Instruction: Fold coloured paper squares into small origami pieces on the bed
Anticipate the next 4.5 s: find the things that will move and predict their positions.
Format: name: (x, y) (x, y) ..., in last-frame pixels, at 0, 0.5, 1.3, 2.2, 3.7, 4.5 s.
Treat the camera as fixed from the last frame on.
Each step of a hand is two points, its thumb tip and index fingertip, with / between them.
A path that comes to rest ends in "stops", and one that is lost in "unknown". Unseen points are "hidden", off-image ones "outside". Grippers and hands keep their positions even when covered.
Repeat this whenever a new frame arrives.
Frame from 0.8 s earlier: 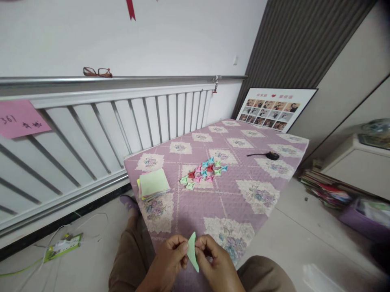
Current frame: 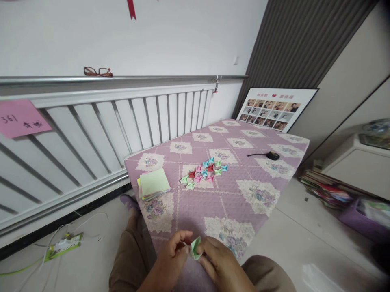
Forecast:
left hand: (191, 247)/(193, 237) (195, 254)/(191, 254) (198, 252)/(196, 253) (196, 254)/(190, 260) (197, 250)/(193, 258) (188, 241)/(185, 249)
right hand: (197, 254)/(197, 259) (199, 250)/(204, 261) (200, 243)/(202, 254) (198, 240)/(199, 249) (196, 232)/(199, 245) (196, 239)/(199, 249)

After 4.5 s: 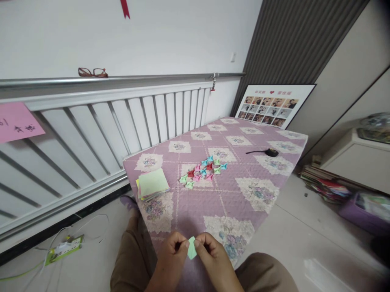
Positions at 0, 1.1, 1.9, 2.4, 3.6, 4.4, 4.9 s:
left hand: (187, 241)/(184, 249) (183, 245)/(187, 246) (180, 245)/(184, 243) (180, 243)/(184, 243) (182, 248)/(181, 251) (181, 260)/(187, 249) (183, 260)/(187, 248)
right hand: (194, 239)/(198, 249) (197, 248)/(195, 255) (192, 245)/(189, 244) (190, 243)/(188, 244) (189, 251)/(190, 255) (194, 242)/(194, 239) (195, 245)/(193, 228)

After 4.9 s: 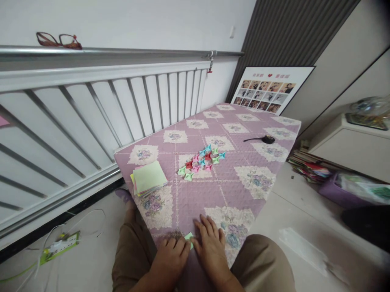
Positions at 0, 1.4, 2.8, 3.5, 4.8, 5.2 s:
left hand: (187, 253)/(190, 242) (177, 248)/(183, 238) (185, 239)/(189, 241) (188, 247)/(191, 249) (185, 240)/(187, 246) (185, 239)/(186, 242)
right hand: (198, 238)/(195, 221) (198, 239)/(198, 217) (197, 240)/(195, 243) (192, 245)/(193, 247) (198, 237)/(198, 242) (197, 235)/(198, 241)

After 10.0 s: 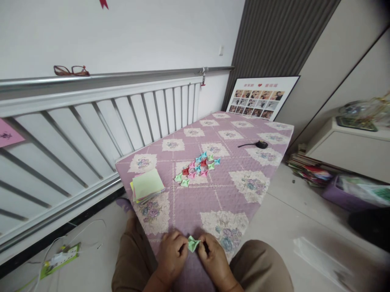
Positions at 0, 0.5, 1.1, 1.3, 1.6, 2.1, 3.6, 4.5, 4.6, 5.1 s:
light green origami piece: (193, 243) (194, 242) (193, 245) (193, 246) (193, 244) (192, 238) (187, 237) (189, 236) (189, 236) (195, 214)
left hand: (183, 243)/(189, 248) (183, 243)/(189, 247) (185, 244)/(190, 246) (185, 244)/(191, 245) (183, 243)/(189, 245) (176, 240)/(181, 242) (180, 239)/(185, 240) (179, 241)/(184, 236) (179, 241)/(184, 237) (185, 217)/(189, 219)
right hand: (202, 242)/(199, 246) (203, 240)/(201, 244) (199, 245)/(196, 246) (199, 244)/(196, 249) (201, 243)/(198, 247) (203, 240)/(200, 242) (193, 236)/(188, 236) (206, 228)/(202, 225) (211, 226)/(208, 225) (219, 217)/(218, 210)

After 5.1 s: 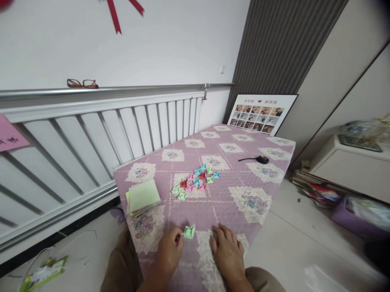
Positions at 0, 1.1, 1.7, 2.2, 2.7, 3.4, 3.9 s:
light green origami piece: (190, 232) (197, 194) stops
left hand: (179, 235)/(183, 238) (253, 269)/(253, 258) unknown

